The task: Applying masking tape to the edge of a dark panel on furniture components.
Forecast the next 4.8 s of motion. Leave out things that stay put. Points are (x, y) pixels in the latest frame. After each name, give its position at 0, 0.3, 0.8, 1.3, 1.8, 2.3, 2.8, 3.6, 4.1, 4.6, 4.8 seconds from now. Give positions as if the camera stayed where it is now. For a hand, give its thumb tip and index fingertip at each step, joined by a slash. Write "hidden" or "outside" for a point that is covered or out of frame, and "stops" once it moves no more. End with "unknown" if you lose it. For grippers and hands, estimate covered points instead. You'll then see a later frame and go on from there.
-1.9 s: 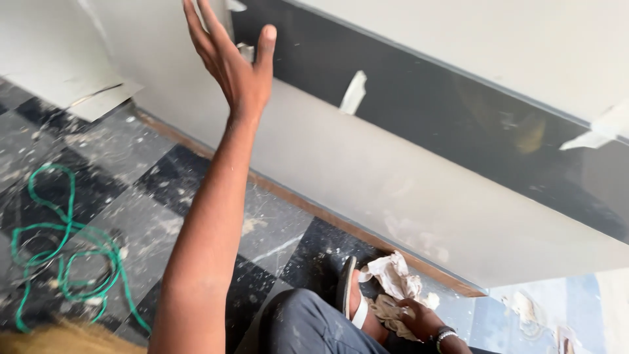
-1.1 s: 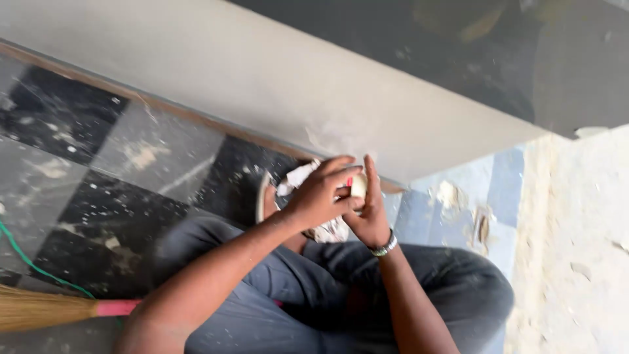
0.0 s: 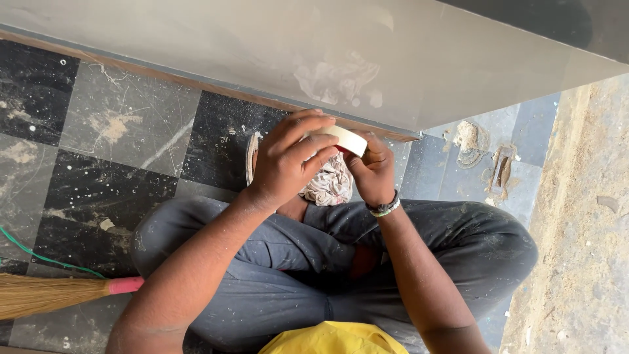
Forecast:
left hand: (334, 148)/(329, 134) (335, 152)/(331, 138) (331, 152)/(324, 141) (330, 149)/(324, 135) (322, 146)/(324, 140) (324, 146)/(324, 139) (323, 144)/(324, 137) (322, 143)/(316, 135) (320, 147)/(314, 140) (322, 141)/(316, 131) (327, 143)/(320, 134)
right hand: (348, 153)/(347, 134) (345, 153)/(342, 134) (345, 155)/(341, 135) (347, 154)/(344, 135) (347, 154)/(344, 136) (346, 154)/(344, 136) (344, 154)/(343, 136) (335, 156)/(340, 133) (332, 163)/(337, 138) (329, 158)/(338, 135) (332, 157)/(340, 137)

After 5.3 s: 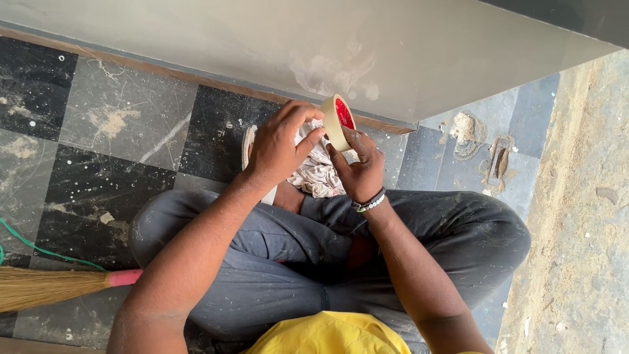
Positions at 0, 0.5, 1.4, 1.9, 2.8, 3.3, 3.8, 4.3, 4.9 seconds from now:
masking tape roll with red core: (338, 122) (338, 120) (314, 111) (322, 117) (323, 124) (330, 126) (324, 143) (329, 142) (328, 139)
left hand: (323, 131)/(316, 118) (325, 132)/(318, 125) (290, 124)/(282, 119) (299, 128)/(290, 119) (307, 139)/(296, 130) (327, 141)/(320, 123) (330, 138)/(324, 134) (325, 129)/(322, 122) (323, 132)/(317, 127)
right hand: (329, 147)/(338, 127) (331, 146)/(337, 126) (312, 147)/(316, 122) (312, 148)/(317, 124) (312, 153)/(319, 134) (322, 154)/(331, 123) (329, 144)/(328, 120) (330, 147)/(326, 124) (327, 147)/(331, 111)

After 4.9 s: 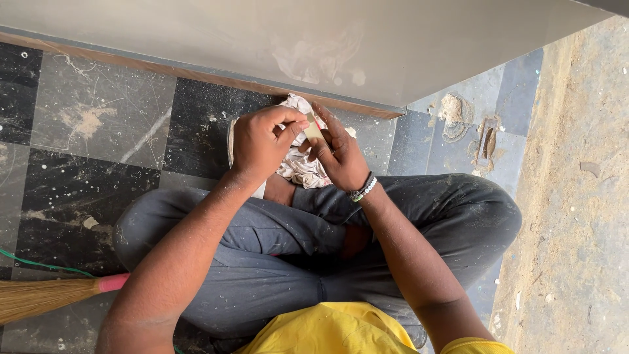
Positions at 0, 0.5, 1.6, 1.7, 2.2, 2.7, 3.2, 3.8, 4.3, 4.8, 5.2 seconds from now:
masking tape roll with red core: (313, 131) (313, 138) (319, 147) (334, 141) (336, 123) (245, 86) (215, 33) (227, 37) (193, 17) (195, 21) (200, 15)
torn strip of masking tape: hidden (294, 118) (310, 135) (320, 131) (270, 108) hidden hidden outside outside outside outside
left hand: (307, 124)/(301, 119) (286, 109)/(284, 105) (306, 134)/(302, 129) (309, 136)/(307, 132) (257, 100)/(244, 89) outside outside outside outside outside outside
right hand: (314, 140)/(316, 103) (319, 140)/(316, 107) (326, 131)/(315, 135) (339, 125)/(328, 126) (325, 118)/(329, 100) (245, 88)/(254, 3) (213, 26)/outside (216, 10)/outside outside outside outside

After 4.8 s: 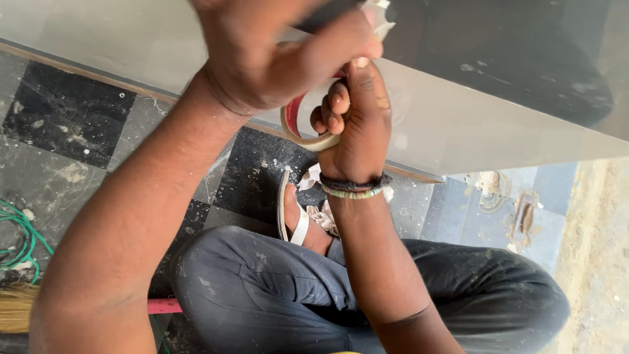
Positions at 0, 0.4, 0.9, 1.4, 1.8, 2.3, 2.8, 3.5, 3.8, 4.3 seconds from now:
masking tape roll with red core: (312, 115) (316, 111) (333, 197) (425, 203) (422, 206) (420, 215) (481, 232) outside (612, 163) (602, 151)
torn strip of masking tape: (378, 20) (365, 33) (378, 46) (395, 39) (484, 32) stops
left hand: (349, 54)/(365, 26) (318, 45)/(326, 28) (330, 46)/(340, 38) (352, 26)/(392, 24) outside unknown
right hand: (367, 62)/(344, 71) (352, 64)/(326, 72) (337, 172)/(325, 168) (435, 179)/(421, 171) (426, 183)/(414, 178) (425, 193)/(410, 185) (470, 230)/(471, 200) (566, 200)/outside (557, 159)/(609, 114) (546, 149)/(613, 108)

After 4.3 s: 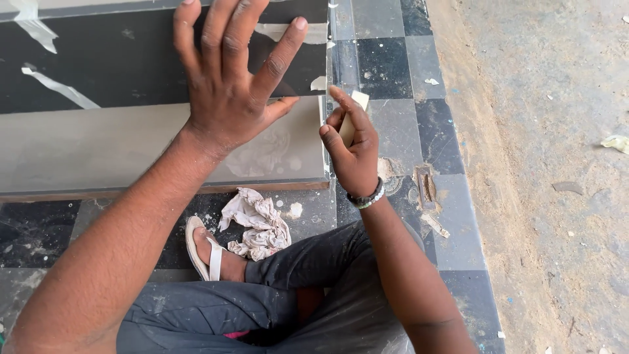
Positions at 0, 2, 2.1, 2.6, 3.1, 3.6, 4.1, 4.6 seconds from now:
masking tape roll with red core: (353, 116) (289, 106) (223, 163) (118, 273) (173, 244) (168, 348) outside outside
crumpled white rag: (255, 224) (255, 224) (255, 224) (255, 224) (255, 224) (255, 224) (255, 224) (238, 219)
left hand: (284, 97)/(294, 40) (52, 267)/(48, 270) (90, 332)/(85, 335) outside outside outside (243, 353)/(269, 344) outside
right hand: (320, 130)/(331, 92) (310, 127)/(307, 125) (229, 187)/(226, 182) (122, 293)/(128, 291) (183, 261)/(182, 261) outside/(151, 338) (216, 353)/(231, 325) (292, 260)/(285, 239)

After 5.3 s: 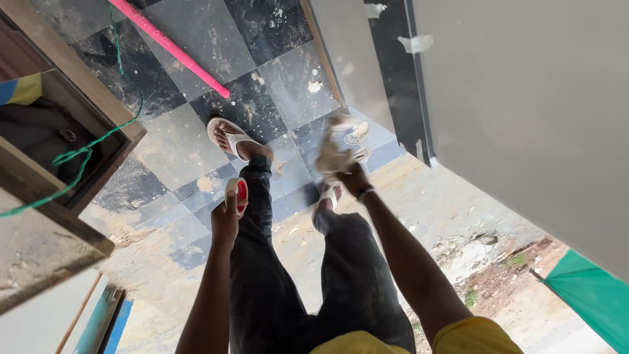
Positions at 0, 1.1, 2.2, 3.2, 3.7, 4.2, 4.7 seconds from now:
masking tape roll with red core: (237, 198) outside (372, 348) (287, 352) (194, 142) (227, 14) (258, 8)
crumpled white rag: (337, 149) outside outside outside hidden hidden hidden
left hand: (230, 191)/(245, 201) outside outside outside/(306, 344) (214, 151)/(223, 154) (252, 21)/(252, 18) (283, 14)/(285, 21)
right hand: (335, 173)/(339, 171) outside (386, 335)/(376, 321) outside unknown

